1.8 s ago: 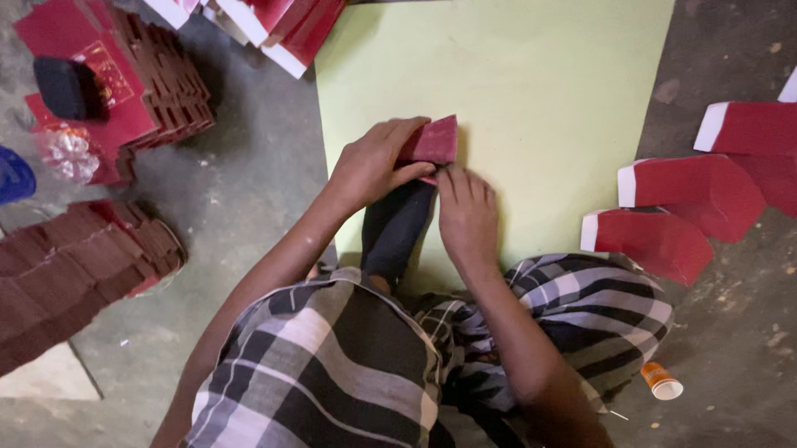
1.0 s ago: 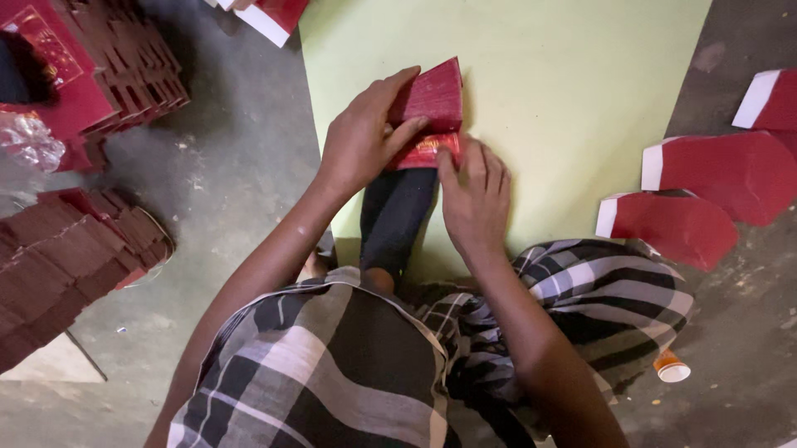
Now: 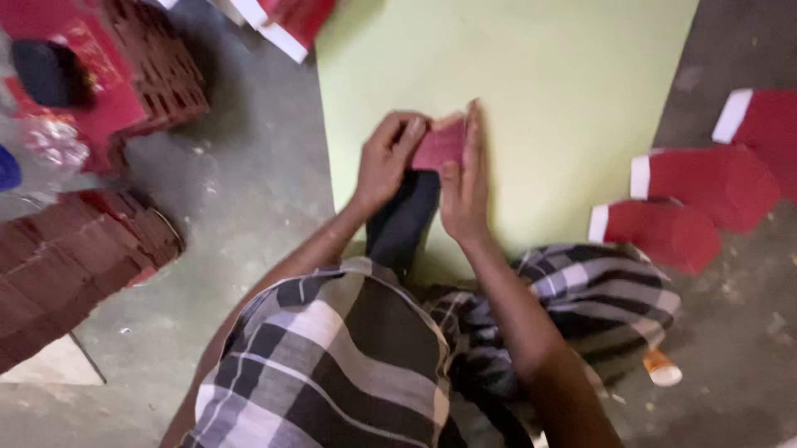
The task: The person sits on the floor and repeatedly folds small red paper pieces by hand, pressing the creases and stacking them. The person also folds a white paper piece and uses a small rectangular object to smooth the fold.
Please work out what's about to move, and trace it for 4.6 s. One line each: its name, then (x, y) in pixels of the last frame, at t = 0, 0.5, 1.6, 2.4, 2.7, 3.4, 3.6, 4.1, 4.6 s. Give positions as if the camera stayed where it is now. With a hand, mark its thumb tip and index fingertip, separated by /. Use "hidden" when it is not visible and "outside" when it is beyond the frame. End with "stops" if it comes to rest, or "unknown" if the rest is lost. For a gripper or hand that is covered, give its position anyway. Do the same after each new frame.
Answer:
stack of red paper pieces with white tabs: (440, 144) (437, 145) (426, 157) (432, 164) (442, 165) (430, 115) (418, 168) (444, 166) (433, 177)
left hand: (416, 135)/(423, 135) (410, 132)/(420, 133) (416, 132)/(412, 133) (407, 144)/(415, 136) (431, 189)/(432, 145) (419, 132)/(404, 98) (410, 183)/(417, 147) (413, 148)/(417, 150) (426, 196)/(426, 156)
right hand: (454, 166)/(481, 115) (478, 144)/(487, 97) (421, 181)/(459, 134) (514, 157)/(524, 113) (515, 142)/(461, 125) (430, 200)/(431, 166) (405, 213)/(439, 165) (479, 189)/(489, 125) (503, 153)/(452, 137)

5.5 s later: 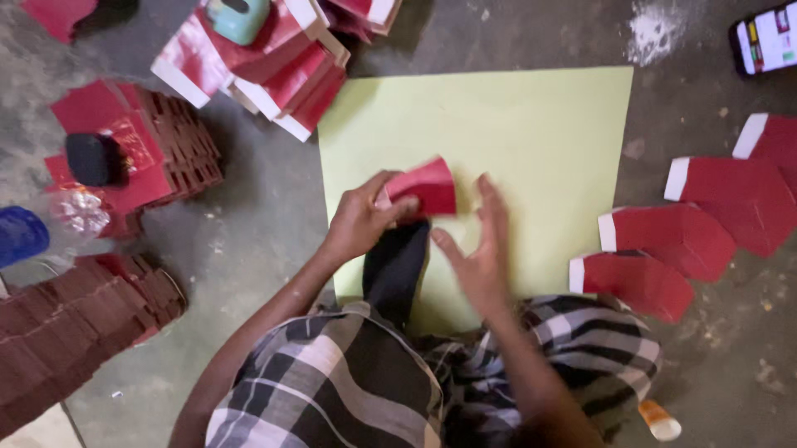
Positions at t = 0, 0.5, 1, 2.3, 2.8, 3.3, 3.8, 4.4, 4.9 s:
stack of red paper pieces with white tabs: (421, 190) (431, 221) outside hidden hidden hidden hidden hidden hidden
stack of red paper pieces with white tabs: (772, 141) (772, 141) (772, 141) (772, 141) (772, 141) outside outside outside outside
left hand: (413, 198)/(404, 176) (425, 232)/(420, 204) (437, 291)/(444, 285) (430, 296)/(438, 289) (421, 292)/(429, 284) (407, 290)/(422, 278) (411, 291)/(422, 281) (621, 199)/(600, 193) (752, 221)/(756, 191)
right hand: (430, 224)/(467, 177) (462, 237)/(468, 206) (535, 17)/(534, 5) outside (791, 202)/outside (761, 206)/outside (785, 200)/outside (760, 223)/(793, 229) (758, 207)/(781, 207)

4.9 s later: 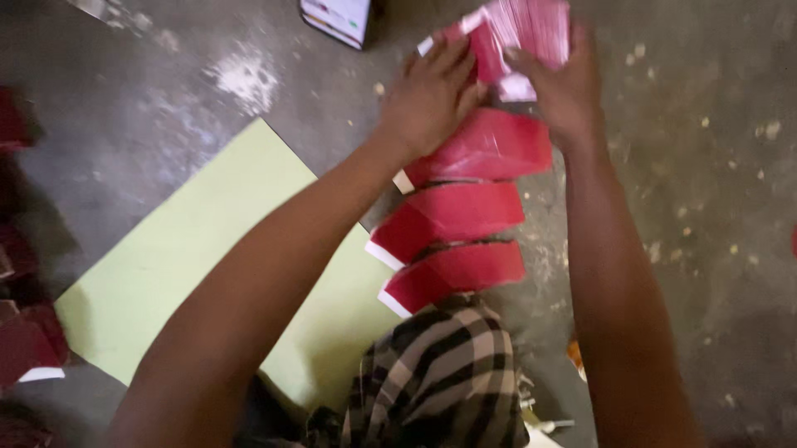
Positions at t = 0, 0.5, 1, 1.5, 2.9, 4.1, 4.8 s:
stack of red paper pieces with white tabs: (508, 47) (544, 122) (245, 415) (224, 335) (229, 371) (216, 332) (251, 327)
left hand: (495, 86)/(484, 44) (425, 240)/(417, 150) outside/(198, 429) (208, 374)/(169, 347) (207, 408)/(220, 368) (192, 359)/(198, 340) (225, 365)/(195, 343)
right hand: (514, 46)/(546, 15) (517, 163)/(604, 108) outside/(214, 430) (207, 376)/(206, 324) (205, 385)/(184, 347) (230, 392)/(194, 364) (224, 315)/(222, 293)

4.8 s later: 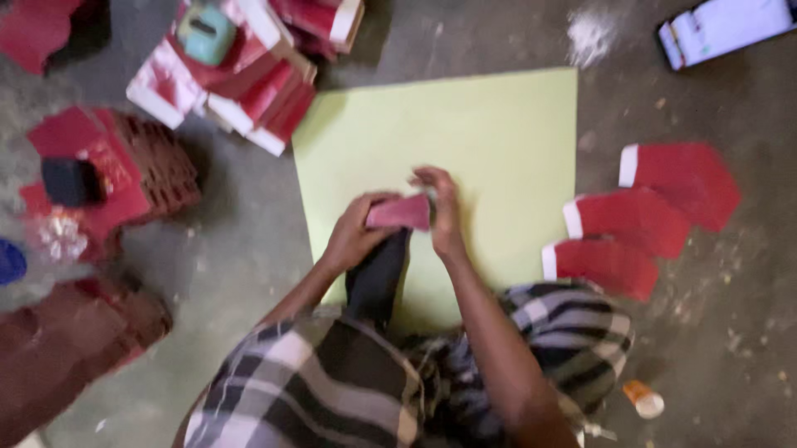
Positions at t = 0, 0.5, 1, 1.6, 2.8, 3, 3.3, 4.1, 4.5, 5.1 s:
stack of red paper pieces with white tabs: (401, 213) (417, 215) (379, 203) (388, 211) (398, 183) (379, 180) (383, 205) (387, 207) (389, 209) (412, 198)
left hand: (394, 222)/(389, 189) (420, 227)/(410, 202) (374, 224)/(372, 188) (364, 188)/(370, 187) (390, 189)/(376, 164) (375, 191)/(363, 165) (367, 205)/(366, 187) (366, 189)/(376, 192) (389, 225)/(380, 194) (413, 214)/(401, 193)
right hand: (438, 186)/(411, 171) (456, 171)/(417, 191) (380, 247)/(399, 196) (400, 236)/(450, 190) (423, 197)/(425, 175) (393, 235)/(413, 189) (423, 211)/(453, 165) (431, 178)/(407, 173) (440, 183)/(401, 186) (451, 160)/(410, 182)

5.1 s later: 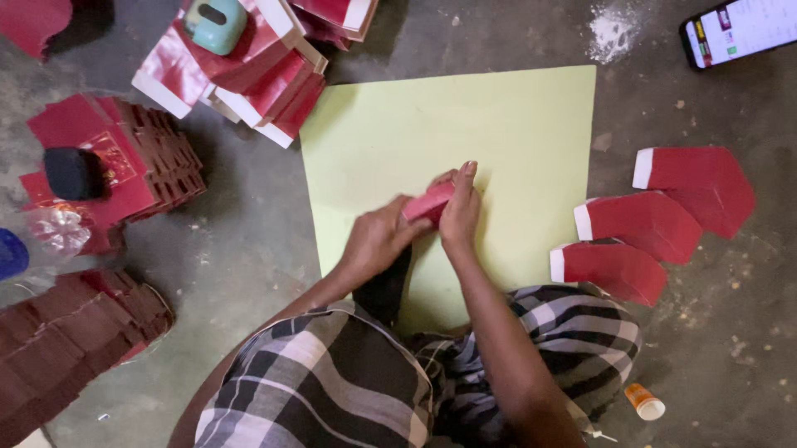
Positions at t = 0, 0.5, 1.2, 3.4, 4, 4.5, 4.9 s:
stack of red paper pieces with white tabs: (428, 203) (414, 217) (408, 229) hidden hidden hidden hidden
stack of red paper pieces with white tabs: (700, 182) (700, 182) (700, 182) (700, 182) (700, 182) (700, 182) (634, 223)
left hand: (429, 219)/(418, 198) (406, 222)/(406, 200) (401, 236)/(398, 213) (405, 293)/(419, 289) (402, 290)/(417, 288) (458, 248)/(461, 244) (628, 225)/(650, 209)
right hand: (469, 166)/(425, 186) (414, 240)/(447, 189) (435, 241)/(437, 212) outside (493, 85)/(506, 68) (695, 293)/(696, 291) (703, 265)/(696, 265)

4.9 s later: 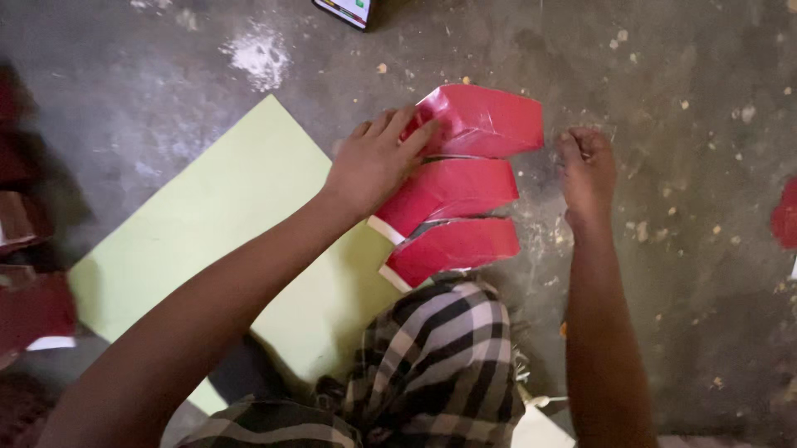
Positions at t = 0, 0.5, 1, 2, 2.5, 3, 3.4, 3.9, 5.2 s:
stack of red paper pieces with white tabs: (479, 121) (472, 113) (476, 95) (252, 334) (222, 291) (220, 285) (242, 318) (239, 310) (238, 271)
left hand: (423, 165)/(432, 129) (432, 151)/(436, 96) (279, 273)/(283, 253) (185, 408)/(170, 374) (196, 335)/(160, 314) (201, 316)/(175, 296) (209, 355)/(233, 321) (196, 359)/(224, 327) (195, 303)/(206, 291)
right hand: (566, 123)/(569, 120) (470, 114)/(500, 71) (493, 94)/(506, 79) (229, 395)/(212, 352) (178, 333)/(175, 266) (204, 326)/(180, 287) (198, 350)/(165, 315) (213, 326)/(186, 293) (250, 306)/(198, 293)

